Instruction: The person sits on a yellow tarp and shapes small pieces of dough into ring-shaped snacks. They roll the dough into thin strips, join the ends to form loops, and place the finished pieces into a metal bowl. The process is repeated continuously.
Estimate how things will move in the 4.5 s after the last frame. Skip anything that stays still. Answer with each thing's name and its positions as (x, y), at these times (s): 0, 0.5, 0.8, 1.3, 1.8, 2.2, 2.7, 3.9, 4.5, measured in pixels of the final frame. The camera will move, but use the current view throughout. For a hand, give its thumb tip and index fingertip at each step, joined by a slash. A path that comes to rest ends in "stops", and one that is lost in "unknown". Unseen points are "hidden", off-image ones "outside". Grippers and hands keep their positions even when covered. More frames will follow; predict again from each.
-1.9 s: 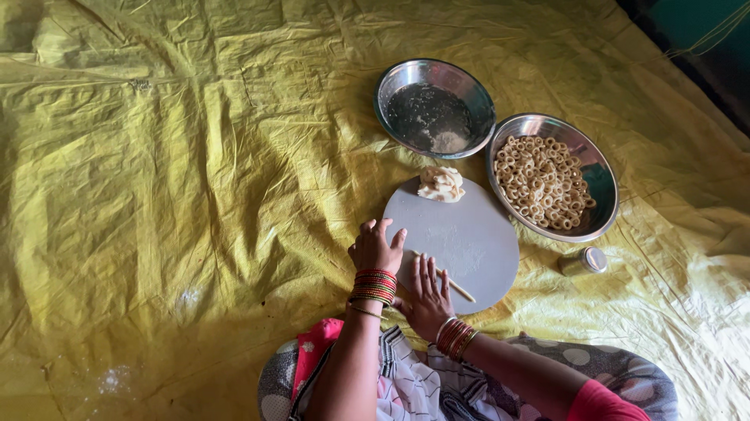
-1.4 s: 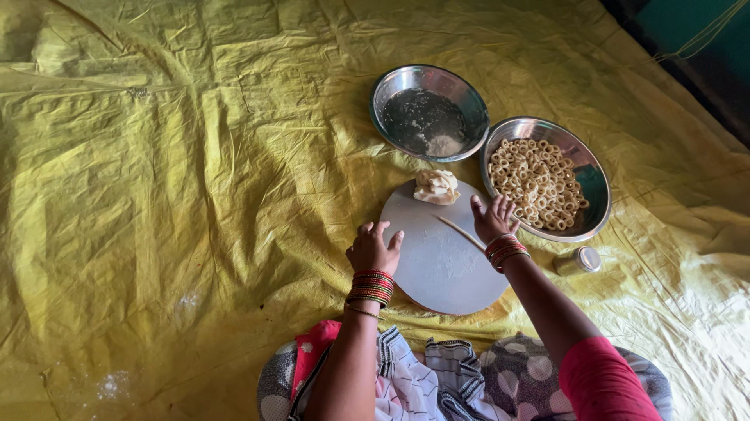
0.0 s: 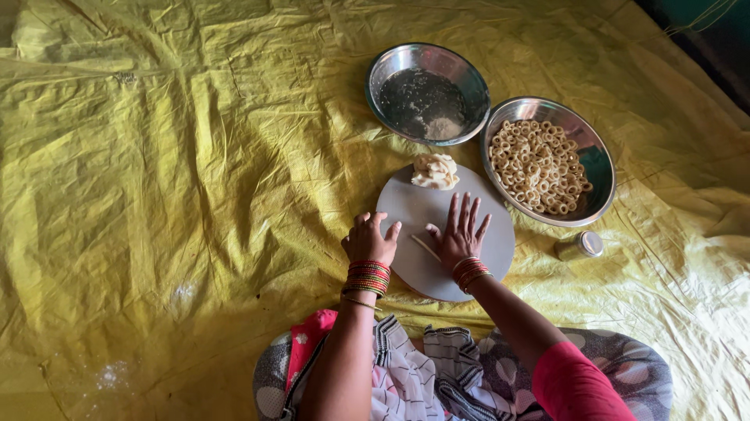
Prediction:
thin rolled dough strip: (430, 250) (448, 253) (446, 249) (445, 242) (431, 232) (422, 244) (444, 234) stops
left hand: (399, 225)/(381, 215) (398, 226)/(381, 216) (398, 226)/(381, 217) (398, 227)/(380, 217) (398, 227)/(382, 218) (396, 227)/(381, 218) (396, 230)/(380, 221) (395, 234)/(380, 225) (381, 239)/(389, 233)
right hand: (424, 224)/(457, 192) (450, 202)/(483, 175) (449, 204)/(479, 175) (448, 207)/(477, 183) (419, 196)/(448, 163) (413, 213)/(438, 181) (453, 231)/(477, 196) (495, 212)/(516, 197) (503, 226)/(444, 215)

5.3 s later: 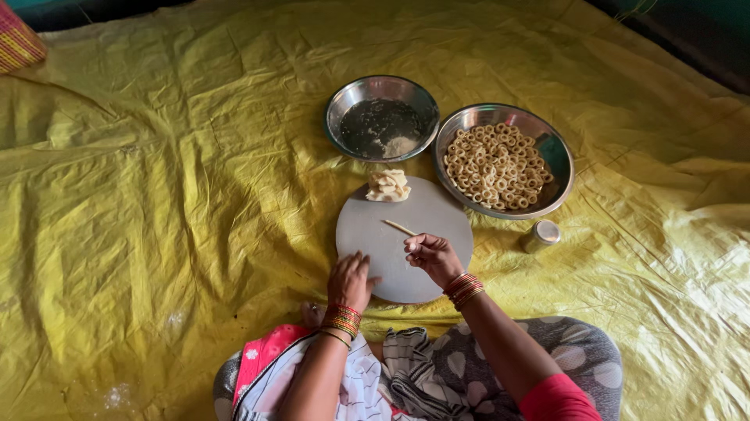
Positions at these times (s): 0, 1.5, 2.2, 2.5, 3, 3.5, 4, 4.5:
left hand: (381, 275)/(366, 254) (379, 317)/(365, 310) (393, 322)/(379, 341) (393, 325)/(380, 335) (378, 325)/(379, 303) (381, 321)/(382, 299) (383, 321)/(382, 307) (383, 319)/(382, 309)
right hand: (413, 245)/(410, 244) (410, 261)/(418, 263) (477, 234)/(466, 246) (494, 233)/(479, 256) (469, 230)/(480, 213) (455, 222)/(463, 212) (448, 224)/(452, 220) (439, 230)/(439, 218)

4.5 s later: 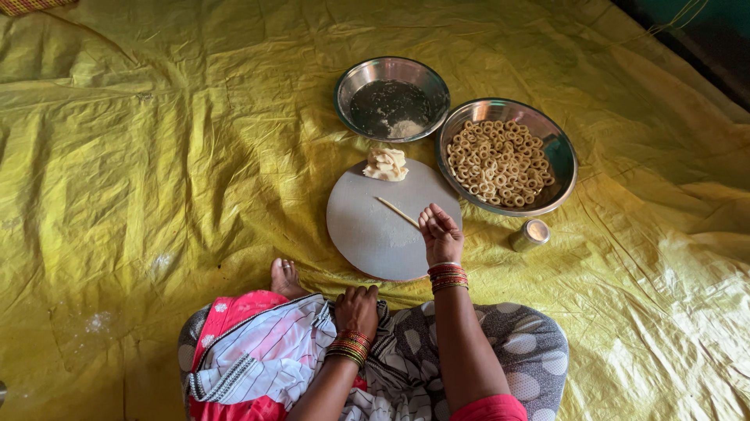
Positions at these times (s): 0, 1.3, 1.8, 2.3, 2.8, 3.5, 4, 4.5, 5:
left hand: (370, 299)/(371, 291) (367, 295)/(372, 285) (410, 251)/(392, 244) (363, 266)/(362, 262) (349, 276)/(360, 259) (369, 258)/(367, 263) (360, 258)/(368, 248) (368, 252)/(371, 243) (365, 251)/(364, 251)
right hand: (432, 219)/(433, 207) (468, 212)/(428, 233) (463, 217)/(401, 200) (461, 214)/(403, 198) (454, 213)/(400, 201) (434, 230)/(380, 218) (433, 229)/(388, 218) (426, 229)/(386, 221) (417, 229)/(385, 225)

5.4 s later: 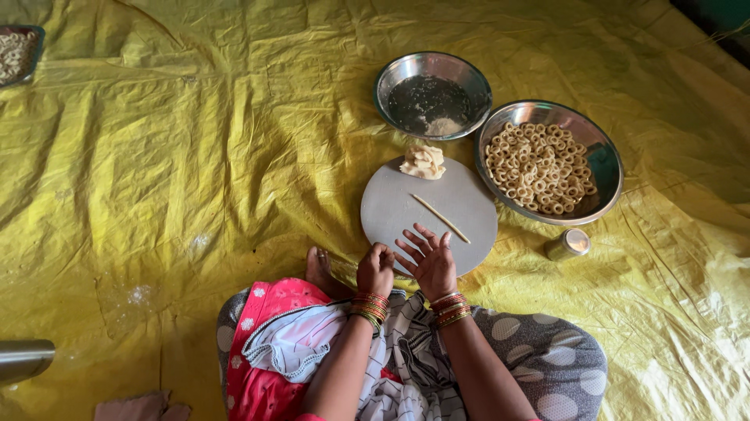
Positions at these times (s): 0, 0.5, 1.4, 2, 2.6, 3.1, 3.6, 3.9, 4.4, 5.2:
thin rolled dough strip: (441, 218) (441, 218) (441, 218) (452, 201) (433, 216) (398, 251) (392, 246) (391, 239) (392, 241) (399, 244)
left hand: (390, 257)/(389, 256) (393, 252)/(395, 257) (404, 263)/(407, 242) (415, 206)/(415, 205) (412, 223)/(409, 218) (395, 252)/(397, 247) (385, 246)/(385, 237) (391, 246)/(389, 238) (390, 245)/(387, 231) (396, 250)/(396, 236)
right hand: (449, 234)/(416, 228) (432, 245)/(433, 240) (481, 229)/(488, 222) (475, 201)/(481, 231) (435, 230)/(440, 216) (406, 277)/(410, 235) (401, 267)/(397, 257) (400, 262)/(396, 259) (401, 263)/(399, 257) (404, 260)/(402, 259)

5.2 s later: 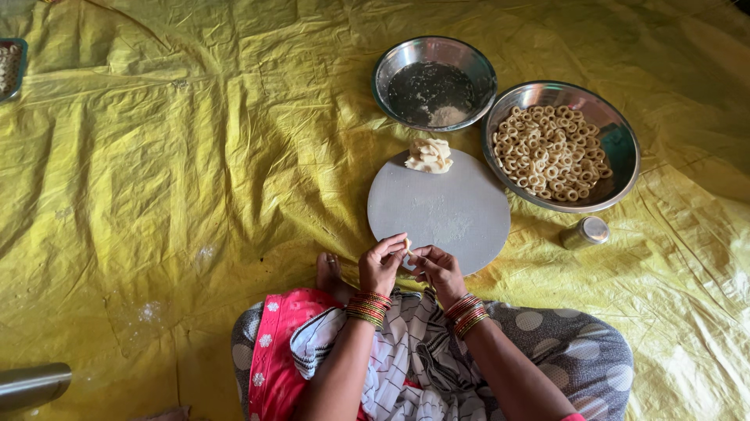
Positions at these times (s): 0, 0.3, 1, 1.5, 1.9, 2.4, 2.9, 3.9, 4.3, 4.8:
thin rolled dough strip: (409, 250) (411, 250) (415, 252) (435, 235) (453, 236) stops
right hand: (414, 258)/(413, 257) (417, 256)/(414, 256) (423, 252)/(420, 254) (439, 235)/(449, 215) (420, 244)/(417, 233) (415, 251)/(412, 235) (415, 250)/(412, 236) (422, 244)/(413, 240) stops

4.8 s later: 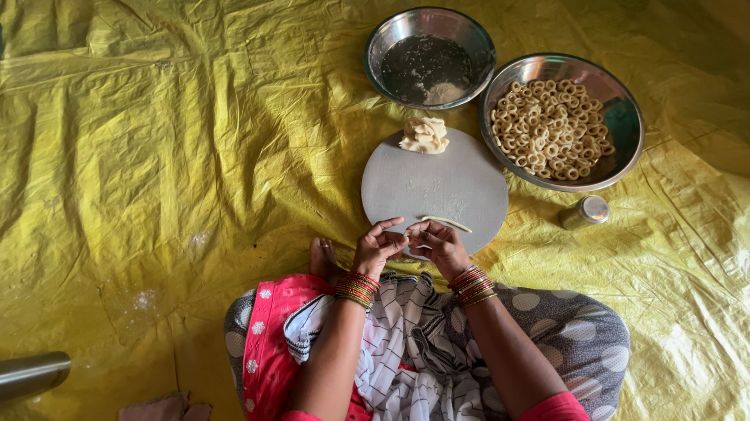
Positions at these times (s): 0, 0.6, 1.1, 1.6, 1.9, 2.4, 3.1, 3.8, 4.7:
thin rolled dough strip: (446, 221) (446, 221) (446, 221) (446, 221) (446, 221) (446, 221) (446, 221) (407, 248) (409, 239)
left hand: (404, 240)/(401, 221) (401, 242)/(394, 222) (400, 240)/(392, 220) (399, 240)/(390, 216) (399, 240)/(387, 216) (392, 233)/(381, 218) (390, 242)/(382, 230) (398, 242)/(405, 232) (399, 245)/(401, 237)
right hand: (417, 233)/(412, 231) (415, 242)/(411, 237) (417, 239)/(410, 232) (417, 239)/(409, 236) (415, 239)/(408, 235) (422, 235)/(418, 233) (465, 210)/(463, 200) (423, 242)/(421, 240) (426, 238)/(422, 228)

